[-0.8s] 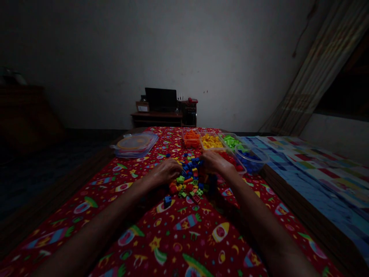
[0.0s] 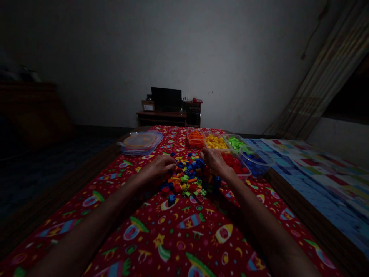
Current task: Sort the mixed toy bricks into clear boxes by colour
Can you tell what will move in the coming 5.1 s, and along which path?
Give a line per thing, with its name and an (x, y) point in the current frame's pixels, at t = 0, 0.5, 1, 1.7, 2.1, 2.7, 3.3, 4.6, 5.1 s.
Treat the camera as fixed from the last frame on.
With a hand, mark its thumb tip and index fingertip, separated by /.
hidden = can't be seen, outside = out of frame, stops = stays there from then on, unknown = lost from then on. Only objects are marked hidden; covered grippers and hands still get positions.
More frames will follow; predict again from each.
bunch of red bricks: hidden hidden (185, 161) (175, 160) (195, 146) (224, 143) hidden hidden hidden
left hand: (175, 165)/(176, 167) (178, 170)/(180, 170) (179, 160)/(179, 162) (169, 145)/(179, 149) (170, 143)/(178, 148) (169, 157)/(170, 156) (179, 169)/(183, 166) (166, 162)/(172, 163) (174, 167)/(174, 167)
right hand: (201, 155)/(202, 158) (190, 162)/(187, 163) (183, 156)/(180, 161) (174, 163)/(170, 158) (194, 150)/(192, 151) (220, 145)/(221, 144) (192, 168)/(186, 166) (193, 163)/(192, 164) (187, 165)/(185, 166)

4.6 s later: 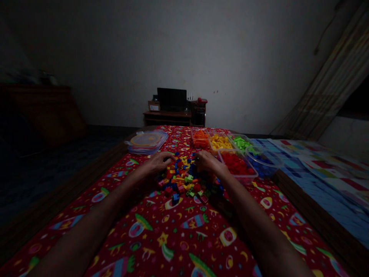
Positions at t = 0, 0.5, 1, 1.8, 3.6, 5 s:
pile of mixed toy bricks: (186, 179) (186, 179) (186, 179) (186, 179) (190, 184) (183, 188)
bunch of blue bricks: hidden (190, 161) (180, 165) (250, 138) hidden hidden
left hand: (170, 161)/(176, 162) (178, 166)/(178, 167) (179, 151)/(188, 158) (175, 147)/(175, 145) unknown
right hand: (197, 163)/(196, 164) (191, 165)/(189, 165) (179, 160)/(178, 160) (246, 141)/(245, 139) (204, 165)/(201, 163) (187, 167)/(188, 165)

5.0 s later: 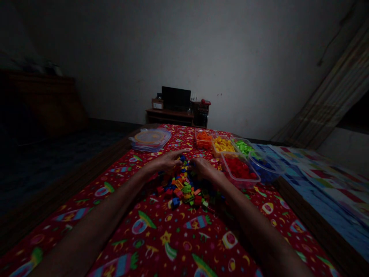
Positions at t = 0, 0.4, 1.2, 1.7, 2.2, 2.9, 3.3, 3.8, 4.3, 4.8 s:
pile of mixed toy bricks: (186, 188) (190, 186) (190, 186) (190, 186) (190, 186) (189, 175) (199, 185) (193, 187) stops
bunch of blue bricks: (191, 165) (190, 160) (189, 164) (212, 144) (262, 160) hidden hidden hidden hidden hidden
left hand: (184, 163)/(190, 152) (186, 163)/(188, 147) (179, 160)/(183, 156) (177, 159)/(178, 155) (183, 157)/(182, 150) (215, 200)/(221, 193) (199, 171)/(199, 171) (193, 169)/(193, 166) (187, 167)/(189, 168) (187, 176)/(191, 175)
right hand: (191, 167)/(191, 165) (189, 162)/(186, 157) (188, 169)/(187, 165) (212, 149)/(210, 145) (265, 149)/(265, 147) (239, 136)/(235, 137) (218, 152)/(213, 151) (205, 165)/(195, 162) (198, 164)/(198, 166) (201, 168)/(198, 166)

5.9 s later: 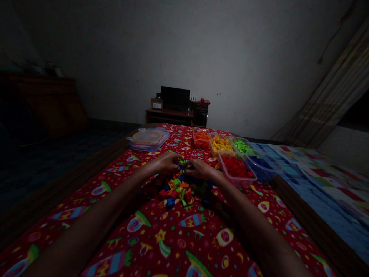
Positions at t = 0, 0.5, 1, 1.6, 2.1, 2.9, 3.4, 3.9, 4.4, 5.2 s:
pile of mixed toy bricks: (183, 188) (183, 188) (183, 188) (183, 188) (183, 188) (188, 177) (190, 172) (186, 178) (192, 174) (188, 174)
bunch of blue bricks: (189, 165) (189, 162) (197, 157) (191, 157) (258, 138) hidden hidden hidden hidden hidden
long green brick: hidden hidden hidden hidden hidden hidden hidden hidden (205, 161) (198, 157)
left hand: (177, 168)/(183, 162) (184, 163)/(186, 161) (182, 167)/(183, 165) (191, 153)/(180, 166) (191, 155)/(189, 162) (210, 222)/(223, 215) (198, 181)/(205, 176) (168, 196)/(173, 174) (186, 176)/(186, 160) (172, 160)/(175, 158)
right hand: (187, 172)/(183, 169) (187, 160)/(193, 167) (192, 157)/(195, 164) (187, 160)/(183, 158) (254, 140)/(252, 138) (255, 130)/(250, 134) (214, 149)/(210, 149) (206, 168)/(201, 165) (210, 163)/(210, 164) (205, 159)/(200, 155)

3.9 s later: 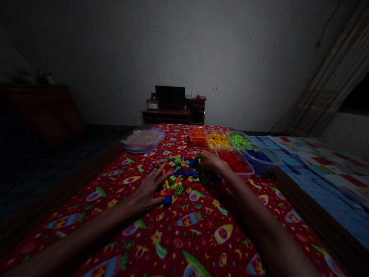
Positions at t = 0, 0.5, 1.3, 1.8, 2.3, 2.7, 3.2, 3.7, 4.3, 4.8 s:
pile of mixed toy bricks: (182, 177) (189, 173) (186, 175) stops
long green brick: hidden (201, 158) (193, 156) (225, 130) hidden hidden hidden hidden hidden hidden
left hand: (164, 197)/(169, 174) (182, 176)/(182, 159) (167, 161)/(171, 158) (166, 161)/(170, 157) (166, 160)/(170, 158) (167, 161)/(171, 158) (165, 159)/(170, 156) (182, 155)/(185, 151) (174, 156)/(177, 156) (179, 176)/(183, 177)
right hand: (202, 165)/(198, 163) (206, 160)/(206, 161) (200, 156)/(195, 153) (229, 134)/(227, 133) (237, 132)/(238, 131) (226, 129)/(225, 129) (184, 169)/(180, 163) unknown

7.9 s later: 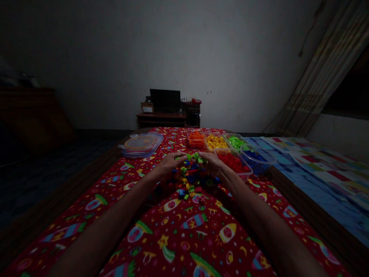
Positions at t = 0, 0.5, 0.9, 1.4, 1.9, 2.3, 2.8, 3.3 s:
bunch of green bricks: (179, 158) (183, 163) (180, 158) (176, 155) (178, 160) (179, 163) (175, 163) (171, 163)
bunch of green bricks: (197, 157) (192, 161) (191, 161) (195, 163) (196, 159) (217, 146) (237, 140) hidden
left hand: (188, 158)/(190, 159) (193, 164)/(192, 162) (190, 159)/(188, 162) (187, 156)/(185, 159) (190, 159)/(185, 168) (183, 164)/(184, 163) (184, 168)/(185, 169) (180, 164)/(180, 164)
right hand: (197, 154)/(197, 154) (191, 166)/(187, 159) (191, 165)/(189, 165) (195, 164)/(194, 163) (194, 163)/(192, 161) (217, 147)/(214, 147) (233, 131)/(235, 133) unknown

